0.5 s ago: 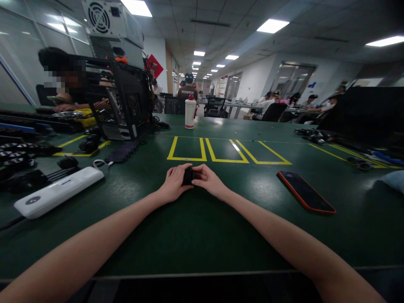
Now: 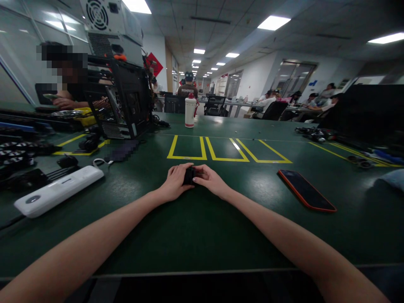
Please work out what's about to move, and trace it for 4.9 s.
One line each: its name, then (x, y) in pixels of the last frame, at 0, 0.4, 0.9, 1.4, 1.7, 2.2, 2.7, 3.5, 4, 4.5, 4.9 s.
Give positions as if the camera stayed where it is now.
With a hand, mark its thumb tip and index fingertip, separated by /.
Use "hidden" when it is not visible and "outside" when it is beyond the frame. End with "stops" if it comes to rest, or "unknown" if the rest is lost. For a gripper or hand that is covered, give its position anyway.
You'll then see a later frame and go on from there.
black computer mouse: (189, 175) (193, 178) (194, 182) stops
left hand: (192, 186)/(193, 166) (195, 189)/(197, 169) (199, 193)/(200, 171) stops
right hand: (195, 181)/(193, 170) (197, 178)/(197, 173) (200, 187)/(200, 177) (199, 189)/(198, 177) (201, 183)/(198, 175) (201, 183)/(200, 177) (202, 184)/(200, 178) (202, 182)/(199, 175) (201, 184)/(200, 177) (201, 188)/(200, 179) (200, 189)/(199, 177)

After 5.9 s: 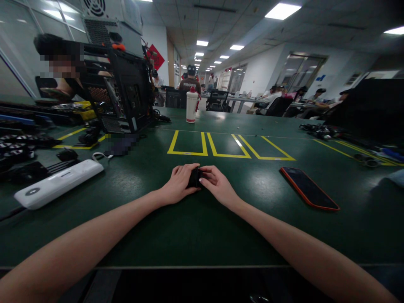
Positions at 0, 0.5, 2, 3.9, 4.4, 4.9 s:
black computer mouse: (194, 178) (194, 178) (184, 169) hidden hidden hidden
left hand: (199, 188)/(201, 167) (199, 188)/(201, 167) (191, 177)/(188, 159) unknown
right hand: (202, 180)/(200, 171) (201, 181)/(201, 173) (203, 188)/(203, 174) unknown

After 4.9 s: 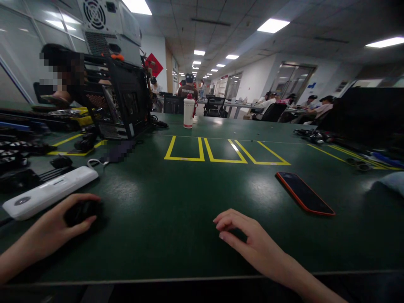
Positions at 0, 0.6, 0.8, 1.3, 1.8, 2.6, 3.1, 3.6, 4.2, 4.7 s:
right hand: (223, 233)/(218, 233) (198, 170)/(196, 167) stops

